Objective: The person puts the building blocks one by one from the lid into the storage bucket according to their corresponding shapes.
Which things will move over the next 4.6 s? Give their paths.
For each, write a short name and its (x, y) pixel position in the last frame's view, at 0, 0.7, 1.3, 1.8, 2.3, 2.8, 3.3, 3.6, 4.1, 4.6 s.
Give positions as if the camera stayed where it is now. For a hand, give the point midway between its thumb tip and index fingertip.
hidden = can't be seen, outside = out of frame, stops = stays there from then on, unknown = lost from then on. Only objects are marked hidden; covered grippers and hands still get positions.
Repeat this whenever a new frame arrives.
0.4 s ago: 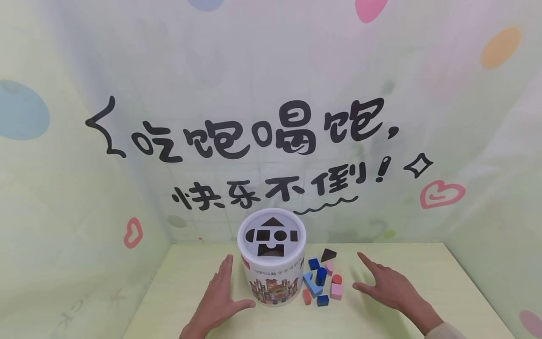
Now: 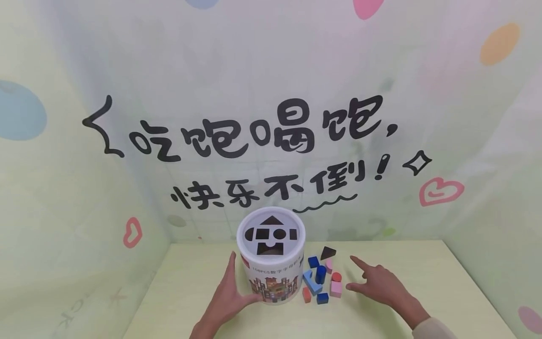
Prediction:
pink cube block: (335, 289) (335, 289) (335, 289) (335, 287) (335, 287) (335, 286) (334, 286) (335, 285) (332, 276) (326, 270)
left hand: (240, 271) (244, 264) (253, 263) stops
right hand: (341, 272) (335, 275) (330, 281) (328, 282) (329, 285) (329, 284) (328, 285) (327, 282) (324, 274) (318, 268)

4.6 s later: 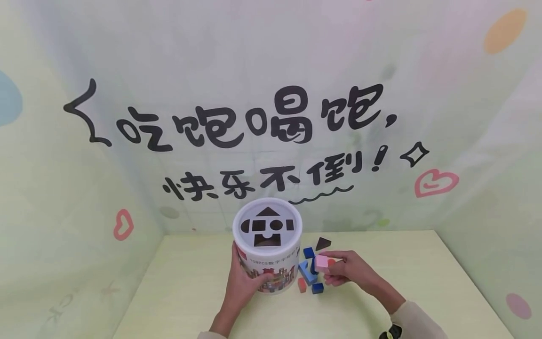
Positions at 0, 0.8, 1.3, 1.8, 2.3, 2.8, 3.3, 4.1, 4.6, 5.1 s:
pink cube block: (322, 263) (311, 252) (304, 245) (294, 242) (285, 239) (278, 236) (272, 234) (264, 229) (263, 226) (261, 221)
right hand: (313, 260) (302, 252) (296, 245) (286, 242) (279, 238) (270, 235) (264, 233) (258, 228) (256, 226) (253, 222)

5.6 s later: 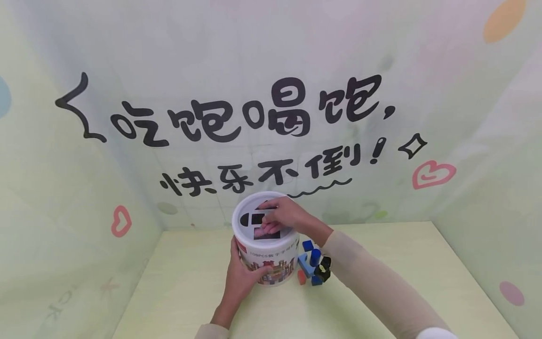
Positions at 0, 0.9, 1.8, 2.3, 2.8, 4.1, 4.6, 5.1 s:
right hand: (253, 215) (275, 206) (300, 205) (309, 216) (311, 229) (313, 249) (312, 255) (307, 257)

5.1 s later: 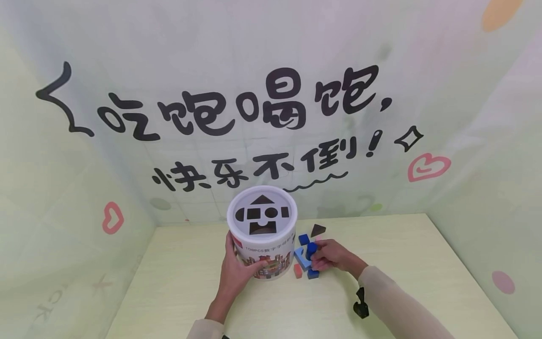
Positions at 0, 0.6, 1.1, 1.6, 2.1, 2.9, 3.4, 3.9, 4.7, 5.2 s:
dark blue cylinder block: (311, 250) (311, 249) (312, 246) (311, 245) (310, 245) (302, 245) (301, 243) (299, 245) (296, 246) (290, 245)
right hand: (303, 252) (303, 253) (303, 250) (302, 250) (301, 249) (293, 251) (293, 250) (292, 252) (288, 254) (282, 251)

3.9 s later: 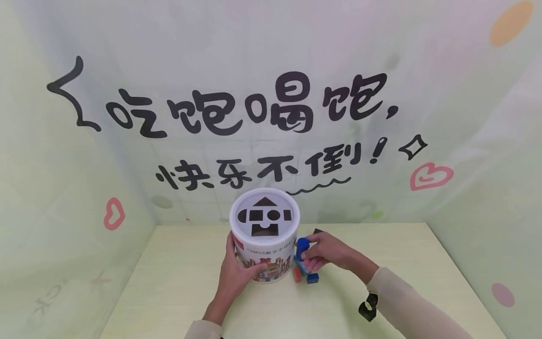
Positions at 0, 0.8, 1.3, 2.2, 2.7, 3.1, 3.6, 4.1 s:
dark blue cylinder block: (302, 248) (298, 249) (293, 248) (290, 222) (282, 215) (277, 211) (275, 206) hidden
right hand: (293, 255) (290, 256) (284, 253) (282, 225) (274, 219) (268, 214) (266, 210) (274, 204)

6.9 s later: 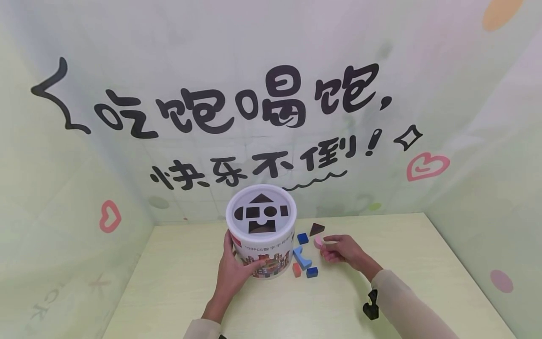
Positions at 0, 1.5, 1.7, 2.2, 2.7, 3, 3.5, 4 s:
red-orange cylinder block: (324, 250) (324, 240) (321, 237) (314, 231) (309, 222) (305, 219) (295, 216) (280, 210)
right hand: (315, 242) (313, 240) (310, 239) (302, 235) (297, 225) (291, 222) (282, 218) (268, 213)

